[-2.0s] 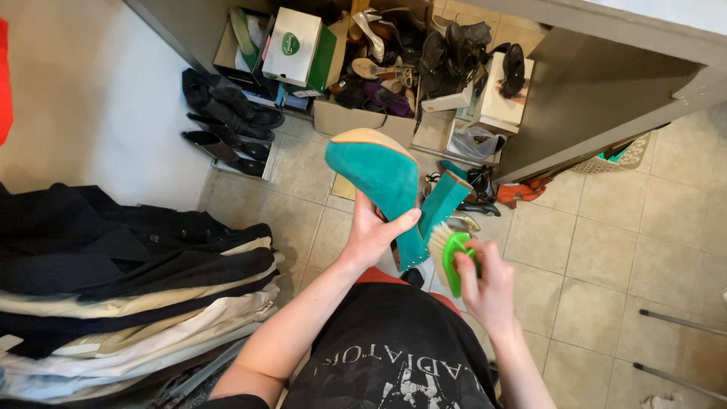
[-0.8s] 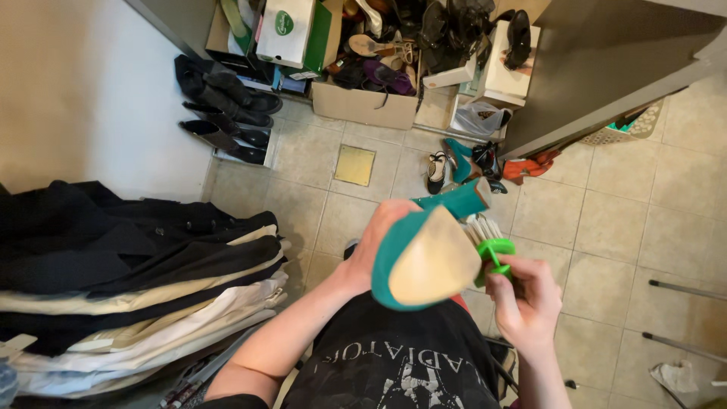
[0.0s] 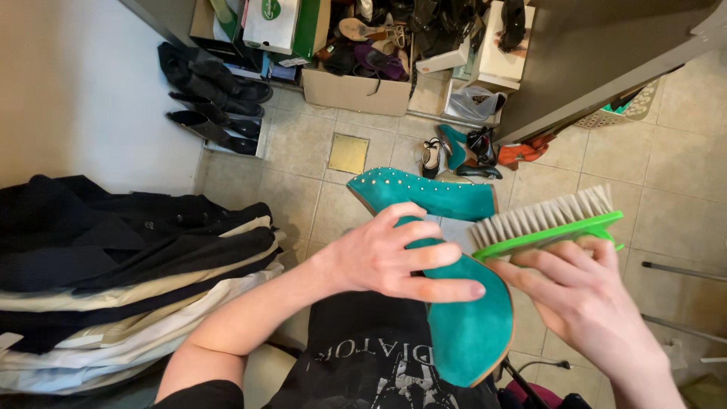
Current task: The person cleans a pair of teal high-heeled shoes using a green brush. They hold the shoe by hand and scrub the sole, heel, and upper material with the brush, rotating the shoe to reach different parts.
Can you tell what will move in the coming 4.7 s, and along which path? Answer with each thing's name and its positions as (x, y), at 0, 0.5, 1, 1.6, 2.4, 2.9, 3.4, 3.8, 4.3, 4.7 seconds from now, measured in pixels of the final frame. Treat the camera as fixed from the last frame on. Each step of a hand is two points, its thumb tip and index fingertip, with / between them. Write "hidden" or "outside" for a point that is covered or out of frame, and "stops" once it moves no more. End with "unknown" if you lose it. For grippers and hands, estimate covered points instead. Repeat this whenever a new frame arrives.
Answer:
teal studded high-heeled shoe: (443, 259) (442, 247) (371, 199) (387, 190) (396, 204) (385, 195) (390, 197) (397, 189) (399, 191) (387, 202)
green scrub brush with white bristles: (548, 225) (547, 210) (533, 241) (468, 225) (468, 219) (445, 238) (478, 221) (458, 232) (454, 234) (489, 255)
left hand: (463, 281)/(482, 292) (467, 281)/(493, 298) (390, 246)/(387, 200) (411, 213)/(387, 189) (381, 179)/(410, 183) (380, 185)/(399, 182) (397, 206)/(389, 186) (412, 216)/(392, 178) (411, 217)/(390, 178) (368, 179)/(403, 183)
right hand: (522, 287)/(494, 268) (525, 250)/(504, 242) (558, 246)/(553, 234) (469, 248)/(483, 235) (504, 214)/(488, 223) (456, 251)/(463, 247) (481, 238)/(483, 236) (462, 243)/(469, 243) (466, 249)/(468, 249) (534, 237)/(510, 252)

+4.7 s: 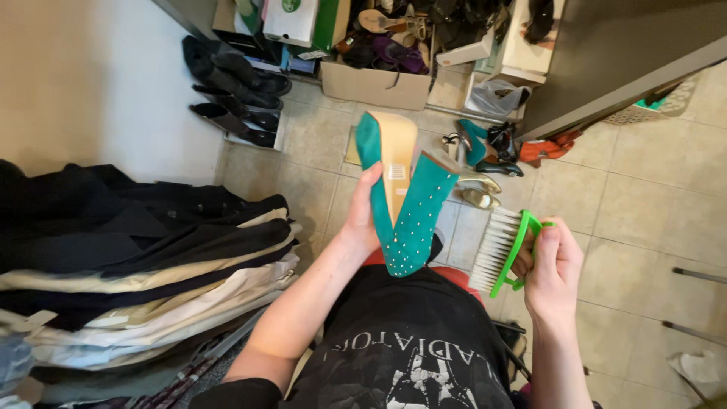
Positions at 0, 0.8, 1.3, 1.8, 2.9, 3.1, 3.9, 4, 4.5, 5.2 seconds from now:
teal studded high-heeled shoe: (401, 193) (404, 194) (402, 191) (402, 187) (398, 186) (394, 183) (392, 174) (385, 168) (387, 167) (381, 166)
green scrub brush with white bristles: (505, 251) (433, 250) (428, 262) (441, 252) (466, 213) (439, 238) (446, 252) (457, 252) (455, 232) (458, 261)
left hand: (383, 170)/(418, 175) (391, 166)/(454, 172) (372, 183)/(446, 178) (393, 175)/(439, 168) (393, 169)/(409, 171) (392, 169)/(403, 171) (390, 157)/(386, 151) (387, 155)/(377, 144) (398, 159)/(374, 150) (364, 146)/(367, 152)
right hand: (554, 234)/(528, 248) (464, 222)/(450, 239) (458, 227)/(444, 248) (477, 226)/(458, 244) (485, 214)/(482, 221) (453, 232)/(457, 239) (469, 234)/(463, 251) (477, 235)/(469, 249) (457, 245)/(464, 241) (486, 246)/(472, 257)

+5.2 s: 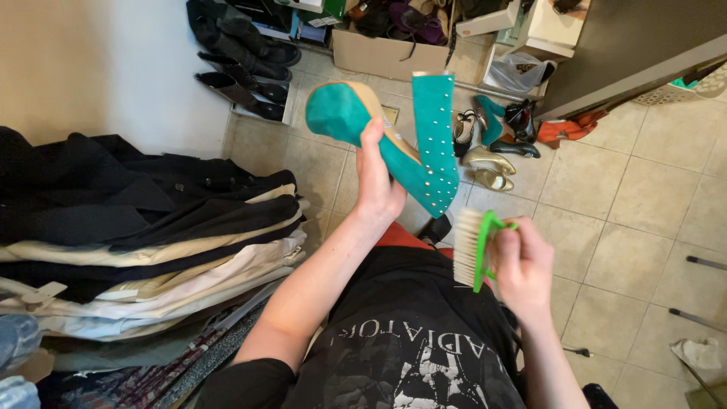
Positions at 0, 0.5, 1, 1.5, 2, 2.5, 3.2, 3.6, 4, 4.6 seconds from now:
teal studded high-heeled shoe: (400, 145) (407, 150) (407, 153) (402, 156) (395, 162) (383, 140) (398, 150) (368, 126) (361, 127) (385, 146)
green scrub brush with white bristles: (477, 249) (468, 241) (482, 238) (476, 231) (443, 242) (470, 243) (464, 222) (481, 247) (465, 252) (453, 242)
left hand: (382, 123)/(384, 130) (383, 128)/(413, 135) (377, 133)/(417, 144) (381, 134)/(426, 139) (378, 136)/(427, 131) (357, 124)/(413, 102) (364, 133)/(410, 115) (336, 112)/(393, 78) (372, 95)/(412, 69) (349, 163)/(433, 117)
right hand: (508, 234)/(492, 245) (496, 233)/(485, 246) (517, 235)/(499, 244) (503, 234)/(489, 240) (472, 235)/(464, 243) (500, 233)/(486, 243) (488, 226)/(480, 230) (513, 236)/(501, 245) (504, 241)/(489, 251) (486, 224)/(476, 237)

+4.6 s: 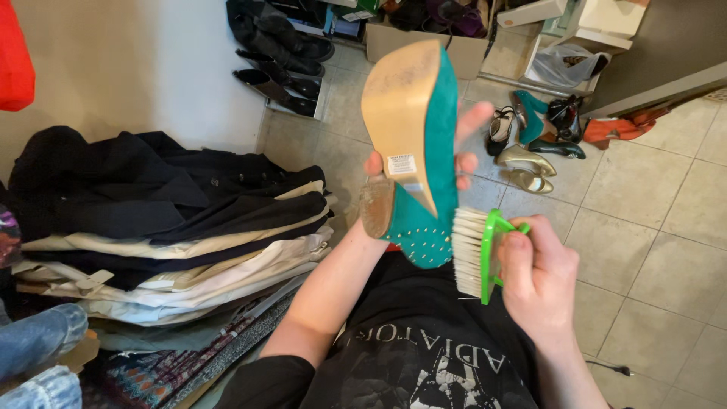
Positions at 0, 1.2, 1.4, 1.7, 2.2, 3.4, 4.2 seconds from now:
teal studded high-heeled shoe: (411, 153) (451, 155) (459, 169) (441, 165) (435, 168) (450, 185) (459, 185)
green scrub brush with white bristles: (480, 254) (485, 230) (515, 208) (499, 243) (481, 242) (517, 223) (516, 229)
left hand: (374, 170)/(464, 123) (431, 161)/(455, 161) (439, 176)/(462, 174) (413, 169)/(450, 169) (426, 175)/(459, 167) (419, 188)/(450, 191) (440, 191)/(452, 192)
right hand: (517, 238)/(505, 250) (516, 218)/(512, 227) (554, 209)/(535, 217) (533, 225)/(521, 235) (511, 232)/(504, 239) (600, 195)/(559, 220) (581, 214)/(544, 236)

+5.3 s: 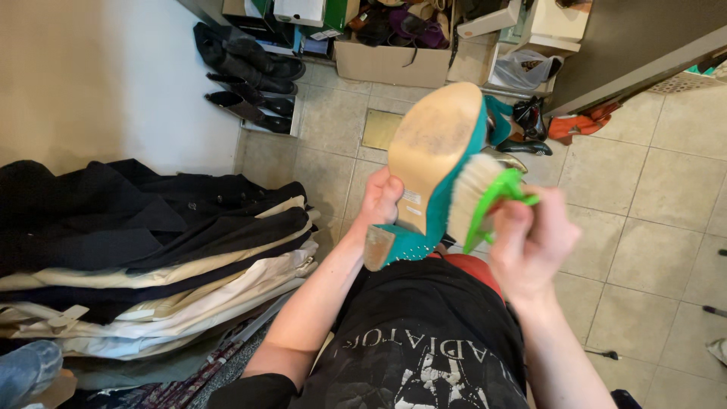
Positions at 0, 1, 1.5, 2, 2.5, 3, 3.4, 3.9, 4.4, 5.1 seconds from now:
teal studded high-heeled shoe: (426, 180) (410, 183) (420, 183) (425, 182) (416, 166) (426, 163) (445, 180) (432, 175) (436, 204) (437, 210)
green scrub brush with white bristles: (483, 203) (460, 251) (469, 221) (501, 219) (460, 259) (452, 248) (504, 212) (480, 255) (528, 213) (533, 217)
left hand: (403, 177)/(418, 190) (386, 173)/(411, 174) (404, 176)/(418, 182) (396, 179)/(423, 177) (400, 161)/(415, 180) (412, 168)/(424, 176) (423, 184)/(443, 176) (407, 179)/(431, 174) (408, 204)/(436, 200) (412, 208)/(436, 212)
right hand: (519, 212)/(508, 215) (503, 216)/(486, 245) (502, 212)/(492, 228) (542, 213)/(529, 227) (472, 243)/(473, 255) (464, 238)/(467, 245) (544, 213)/(535, 221) (502, 243)/(496, 254) (590, 187)/(570, 217) (585, 190)/(569, 218)

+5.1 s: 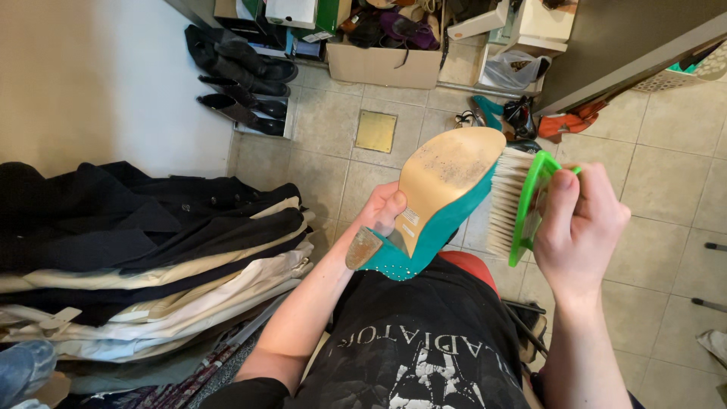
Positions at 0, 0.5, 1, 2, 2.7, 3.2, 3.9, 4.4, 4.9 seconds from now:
teal studded high-heeled shoe: (429, 204) (425, 207) (418, 197) (426, 202) (432, 206) (433, 210) (427, 208) (425, 211) (399, 195)
green scrub brush with white bristles: (521, 207) (519, 209) (485, 234) (493, 236) (514, 212) (514, 232) (515, 230) (542, 225) (552, 248)
left hand: (404, 202)/(428, 206) (399, 194)/(421, 205) (400, 189)/(421, 197) (407, 195)/(436, 197) (412, 200)/(436, 205) (416, 203)/(437, 209) (404, 200)/(432, 203) (400, 202)/(421, 213) (374, 190)/(405, 187)
right hand: (570, 179)/(556, 207) (573, 179)/(553, 206) (532, 195)/(517, 224) (542, 208)/(527, 232) (565, 189)/(545, 212) (564, 216)/(547, 232) (562, 200)/(547, 225) (611, 198)/(583, 227) (636, 241)/(587, 246)

